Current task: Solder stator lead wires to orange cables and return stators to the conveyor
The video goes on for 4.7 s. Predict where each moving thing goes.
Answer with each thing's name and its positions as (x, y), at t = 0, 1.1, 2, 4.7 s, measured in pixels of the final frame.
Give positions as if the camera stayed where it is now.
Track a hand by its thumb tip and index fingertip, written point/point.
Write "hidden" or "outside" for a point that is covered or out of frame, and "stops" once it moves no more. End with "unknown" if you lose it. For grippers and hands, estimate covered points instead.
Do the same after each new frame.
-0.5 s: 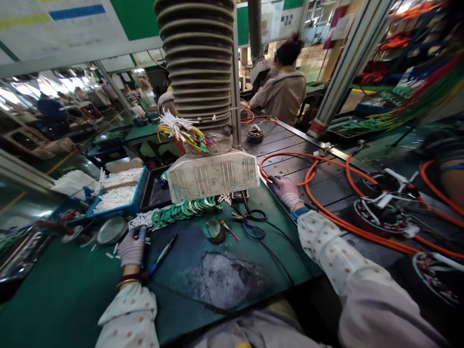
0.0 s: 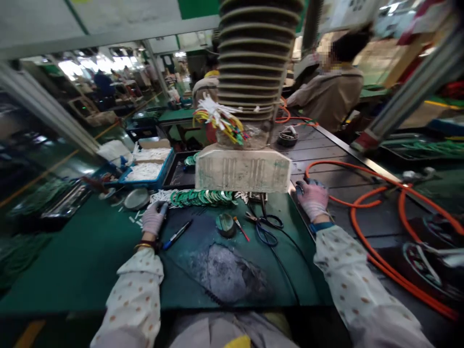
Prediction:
left hand: (166, 204)/(166, 206) (174, 206)/(170, 204) stops
right hand: (297, 189)/(298, 187) (282, 196)/(284, 199) (283, 196)/(286, 201) (282, 195)/(280, 193)

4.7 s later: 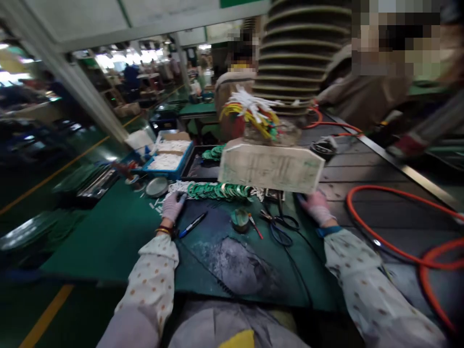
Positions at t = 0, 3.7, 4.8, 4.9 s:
right hand: (299, 197)/(297, 195) (299, 185)/(295, 181) stops

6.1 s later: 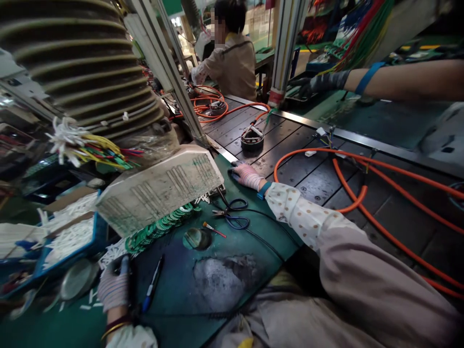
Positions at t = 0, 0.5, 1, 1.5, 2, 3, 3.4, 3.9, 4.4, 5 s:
left hand: (128, 254)/(135, 253) (127, 255)/(133, 251) (128, 255)/(133, 254) (126, 257)/(125, 260) (126, 258)/(125, 260) (132, 257)/(131, 258) (153, 238)/(155, 228) (162, 226)/(169, 217) (164, 229)/(172, 221) (181, 236)/(189, 227)
right hand: (232, 175)/(229, 172) (232, 176)/(228, 172) (232, 176)/(229, 172) (232, 176)/(229, 172) (232, 176)/(229, 172) (240, 176)/(239, 174) stops

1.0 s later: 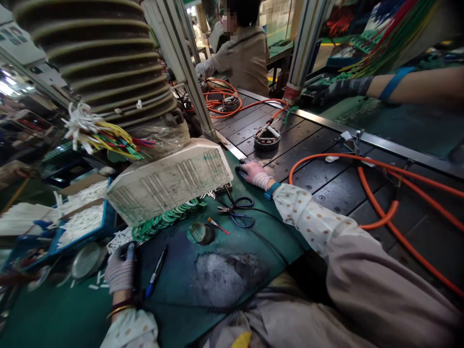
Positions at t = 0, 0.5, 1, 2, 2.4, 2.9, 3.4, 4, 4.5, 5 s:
left hand: (134, 242)/(139, 242) (132, 244)/(131, 246) (132, 244)/(131, 246) (138, 244)/(136, 245) (158, 228)/(160, 219) (167, 217)/(174, 209) (169, 220)/(176, 213) (185, 228)/(193, 220) (192, 232)/(200, 231) (259, 274)/(266, 269)
right hand: (239, 173)/(236, 169) (239, 173)/(236, 169) (239, 173)/(236, 169) (247, 173)/(246, 171) (252, 174)/(250, 169) (253, 173)/(249, 169) (251, 173)/(249, 169) (251, 173)/(248, 168) (245, 174)/(243, 171) (239, 177)/(240, 170)

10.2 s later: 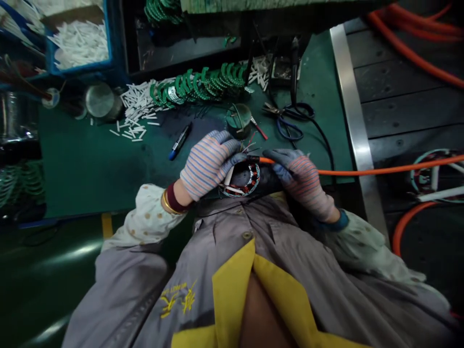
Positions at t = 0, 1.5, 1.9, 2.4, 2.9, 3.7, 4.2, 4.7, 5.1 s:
black soldering iron: (294, 72) (294, 72) (294, 72) (294, 72) (294, 72) (294, 72) (294, 72) (313, 113) (275, 136)
small red-handled brush: (258, 128) (258, 128) (258, 128) (258, 128) (258, 128) (248, 123) (257, 125) stops
left hand: (247, 150)/(237, 152) (254, 128)/(240, 131) (254, 132)/(241, 128) (254, 129)/(240, 130) (269, 127)/(244, 133) (246, 112)/(239, 110) (251, 140)/(255, 135) (265, 147)/(249, 151) (254, 146)/(250, 150)
right hand: (267, 162)/(256, 151) (245, 138)/(249, 153) (249, 138)/(250, 151) (251, 140)/(250, 149) (249, 155)/(245, 158) (246, 129)/(244, 125) (274, 110)/(270, 110) (284, 121)/(274, 120) (255, 152)/(253, 139)

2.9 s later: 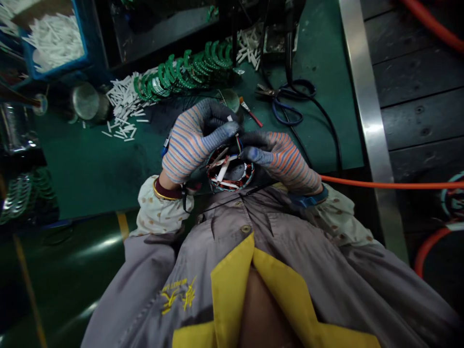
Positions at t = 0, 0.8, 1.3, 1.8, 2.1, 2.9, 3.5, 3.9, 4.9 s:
stator with orange cable: (231, 169) (229, 166) (230, 168) (232, 170) (234, 171) (225, 163) (223, 163) (223, 164) (220, 158)
black soldering iron: (289, 43) (289, 43) (289, 43) (304, 95) (266, 125) (260, 138) (263, 139) (266, 139) (246, 107)
small red-handled brush: (251, 112) (236, 113) (247, 114) stops
left hand: (251, 117)/(230, 125) (231, 101)/(226, 99) (237, 133)/(244, 126) (255, 139)/(240, 144) (243, 139)/(240, 143) (224, 123)/(220, 121) (229, 124)/(219, 121) (225, 123)/(215, 122) (229, 115)/(219, 116)
right hand: (233, 151)/(234, 152) (234, 120)/(233, 115) (264, 95)/(262, 95) (274, 107)/(265, 107) (247, 144)/(245, 129) (248, 152)/(249, 150) unknown

